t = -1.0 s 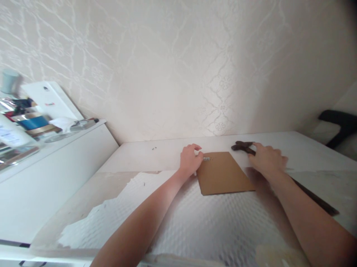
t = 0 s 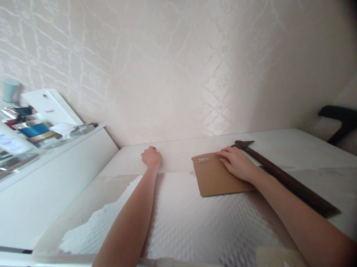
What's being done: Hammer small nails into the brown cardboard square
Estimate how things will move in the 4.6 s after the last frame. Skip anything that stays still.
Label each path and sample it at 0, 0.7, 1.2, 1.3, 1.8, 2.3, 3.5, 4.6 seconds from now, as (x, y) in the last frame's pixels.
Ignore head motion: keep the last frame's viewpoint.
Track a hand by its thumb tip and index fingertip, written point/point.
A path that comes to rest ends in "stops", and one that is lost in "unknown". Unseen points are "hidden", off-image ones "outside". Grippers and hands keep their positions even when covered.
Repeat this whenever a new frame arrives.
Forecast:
dark long-handled hammer: (247, 149) (247, 149) (247, 149) (247, 149) (247, 149) (247, 149) (246, 149) (225, 146)
small metal nail: hidden hidden (169, 145) (180, 145) (209, 154) (210, 158) stops
left hand: (153, 153)/(155, 150) (153, 151)/(155, 149) (170, 145)/(171, 143) (180, 145)/(181, 143) (207, 154)/(211, 153) (208, 158)/(213, 158) (208, 161)/(213, 160) (207, 161)/(210, 155)
right hand: (222, 158)/(215, 155) (222, 158)/(215, 156) (222, 159)/(214, 156) (222, 159)/(214, 156) (221, 159)/(213, 156) (221, 159)/(212, 156) (246, 152)/(250, 147) (232, 147)/(222, 139)

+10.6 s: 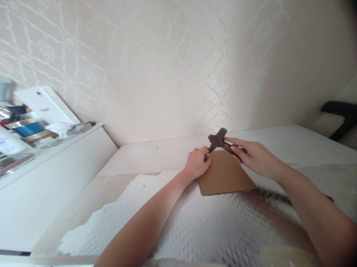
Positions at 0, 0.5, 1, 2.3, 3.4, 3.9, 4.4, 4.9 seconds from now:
dark long-handled hammer: (225, 146) (225, 148) (226, 148) (225, 149) (226, 147) (239, 139) (236, 143) (234, 143)
right hand: (232, 147)/(222, 140) (232, 147)/(221, 141) (232, 147)/(221, 142) (231, 148)/(220, 141) (232, 147)/(221, 141) (242, 142)/(237, 130) (240, 146)/(235, 135) (238, 145)/(233, 135)

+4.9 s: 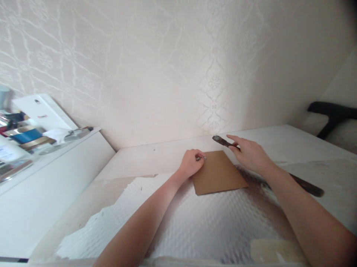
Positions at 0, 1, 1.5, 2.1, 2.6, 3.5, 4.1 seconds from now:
dark long-handled hammer: (228, 144) (226, 145) (226, 145) (217, 146) stops
right hand: (231, 146)/(226, 136) (230, 147)/(225, 137) (230, 147)/(225, 137) (223, 147)/(214, 142) (222, 149)/(210, 145) stops

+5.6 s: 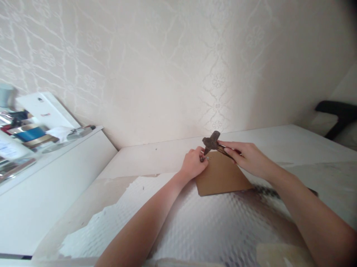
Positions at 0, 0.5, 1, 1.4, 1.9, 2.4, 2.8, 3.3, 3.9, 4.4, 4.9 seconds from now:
dark long-handled hammer: (219, 148) (220, 148) (219, 148) (220, 150) (220, 150) (220, 150) (220, 150) (220, 150) (220, 149) (238, 141) (242, 145)
left hand: (204, 160)/(206, 156) (204, 161)/(206, 156) (200, 153)/(206, 155) (200, 152)/(206, 155) (200, 152)/(206, 155) (200, 152)/(206, 155) (200, 152)/(206, 155) (200, 152)/(207, 155) (200, 152)/(206, 155) (198, 150)/(204, 152) (162, 144)/(162, 142)
right hand: (226, 149)/(214, 144) (227, 149)/(214, 143) (226, 149)/(214, 144) (226, 150)/(213, 144) (226, 150)/(214, 145) (226, 150)/(214, 144) (226, 150)/(214, 144) (227, 150)/(213, 144) (227, 149)/(214, 143) (240, 144)/(238, 136) (243, 147)/(242, 143)

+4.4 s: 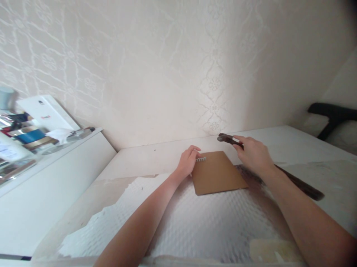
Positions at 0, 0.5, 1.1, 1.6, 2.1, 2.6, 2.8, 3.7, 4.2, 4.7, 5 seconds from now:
dark long-handled hammer: (233, 142) (237, 145) (236, 147) (236, 147) (236, 148) (232, 147) stops
brown cardboard square: (216, 173) (216, 173) (216, 173) (216, 173) (216, 173) (216, 173) (216, 173) (220, 178) (223, 178) stops
small metal nail: (155, 151) hidden hidden (187, 147) (205, 150) (206, 152) (206, 153) (211, 158) (214, 159) stops
left hand: (195, 151)/(201, 153) (160, 146)/(160, 143) (154, 151)/(154, 151) (188, 146)/(189, 147) (205, 149)/(205, 151) (209, 154)/(206, 153) (208, 153)/(205, 152) (201, 153)/(206, 152) (203, 153)/(208, 153) (203, 147)/(212, 151) (203, 145)/(214, 151)
right hand: (235, 144)/(233, 137) (238, 148)/(238, 144) (237, 149)/(237, 145) (237, 150)/(236, 146) (237, 150)/(236, 149) (208, 156)/(203, 154) (210, 156)/(204, 155) (214, 157)/(210, 159) (216, 158)/(213, 162) (219, 159)/(212, 161) (229, 152)/(223, 151)

